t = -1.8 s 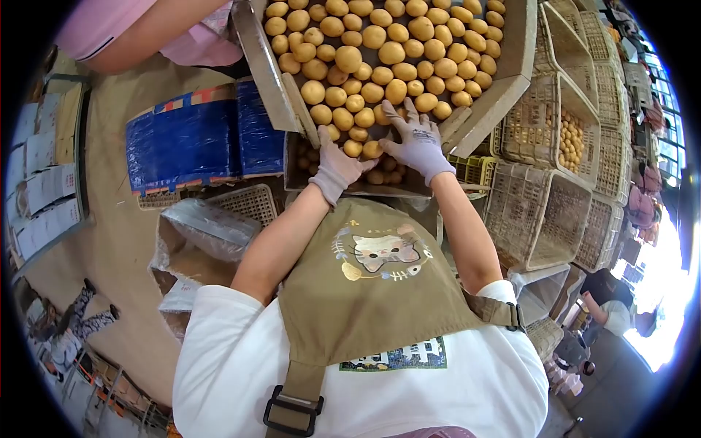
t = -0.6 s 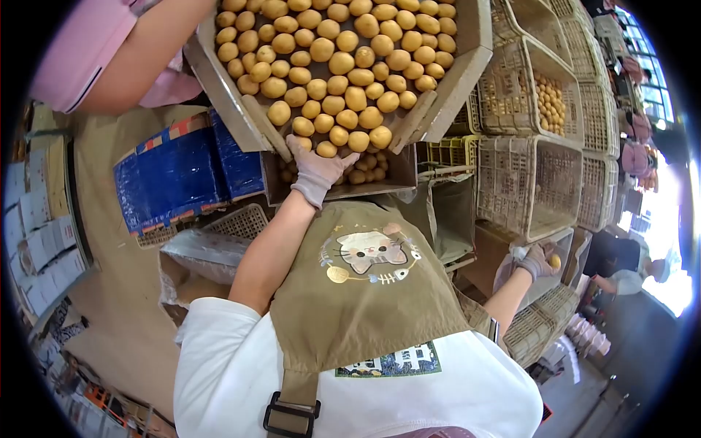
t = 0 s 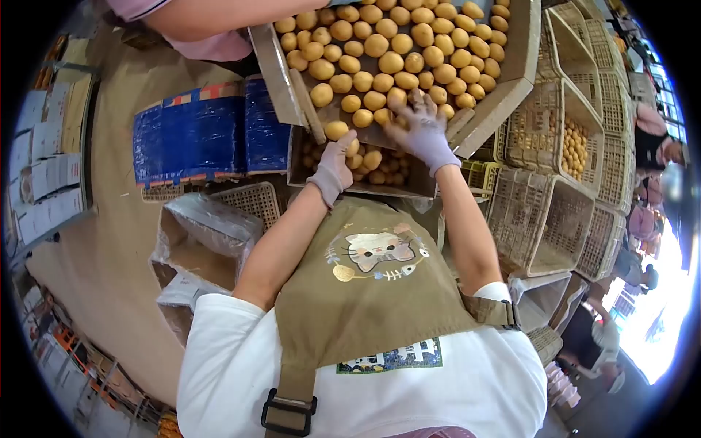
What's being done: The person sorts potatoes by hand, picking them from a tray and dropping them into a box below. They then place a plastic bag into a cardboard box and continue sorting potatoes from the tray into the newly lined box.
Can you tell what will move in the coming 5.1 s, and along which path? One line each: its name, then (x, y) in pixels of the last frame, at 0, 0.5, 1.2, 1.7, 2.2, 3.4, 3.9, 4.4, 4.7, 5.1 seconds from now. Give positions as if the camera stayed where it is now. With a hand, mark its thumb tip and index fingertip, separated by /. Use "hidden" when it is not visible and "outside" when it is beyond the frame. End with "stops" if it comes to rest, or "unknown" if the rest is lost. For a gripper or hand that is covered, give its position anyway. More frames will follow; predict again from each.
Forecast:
yellow potato: hidden hidden hidden hidden hidden (486, 136) (541, 312) hidden hidden hidden
yellow potato: hidden hidden hidden hidden hidden hidden hidden (415, 68) (415, 68) (418, 82)
left hand: (353, 129)/(357, 127) (332, 122)/(357, 122) (330, 113)/(355, 121) (323, 113)/(359, 114) (350, 121)/(368, 124) (339, 112)/(376, 116) (342, 113)/(375, 128) (345, 118)/(365, 125) (327, 114)/(361, 115) (322, 110)/(362, 113)
right hand: (388, 129)/(395, 99) (383, 133)/(388, 97) (336, 47)/(321, 33) (391, 100)/(398, 88) (415, 127)/(424, 102) (494, 144)/(493, 115) (551, 236)/(550, 229) (418, 127)/(423, 103) (386, 128)/(389, 103) (408, 91)/(406, 78)

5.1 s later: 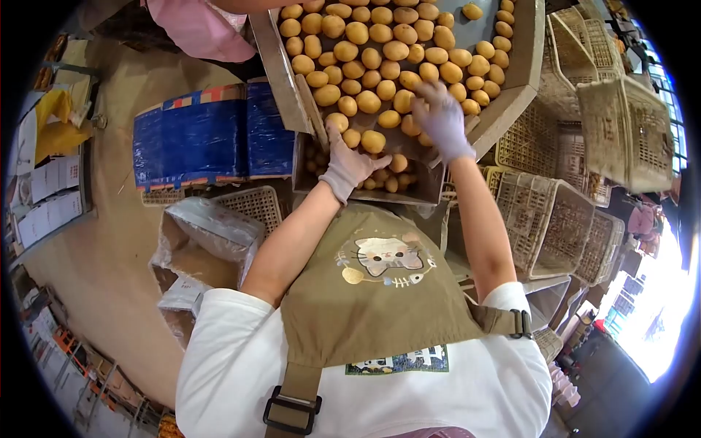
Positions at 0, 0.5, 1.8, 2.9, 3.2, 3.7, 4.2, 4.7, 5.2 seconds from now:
yellow potato: (425, 90) (480, 153) hidden hidden hidden hidden hidden hidden hidden
yellow potato: hidden hidden (504, 33) (504, 33) (466, 48) (499, 175) hidden hidden hidden
left hand: (328, 118)/(367, 120) (323, 116)/(366, 112) (335, 114)/(372, 111) (352, 132)/(365, 132) (331, 118)/(366, 134) (325, 123)/(379, 119) (340, 122)/(367, 129) (339, 126)/(370, 129) (332, 129)/(366, 120)
right hand: (415, 99)/(414, 86) (468, 155)/(487, 137) (406, 52)/(410, 31) (409, 134)/(412, 111) (441, 56)/(444, 46) (477, 197)/(484, 183) (430, 148)/(438, 127) (390, 139)/(395, 108) (351, 137)/(346, 128)

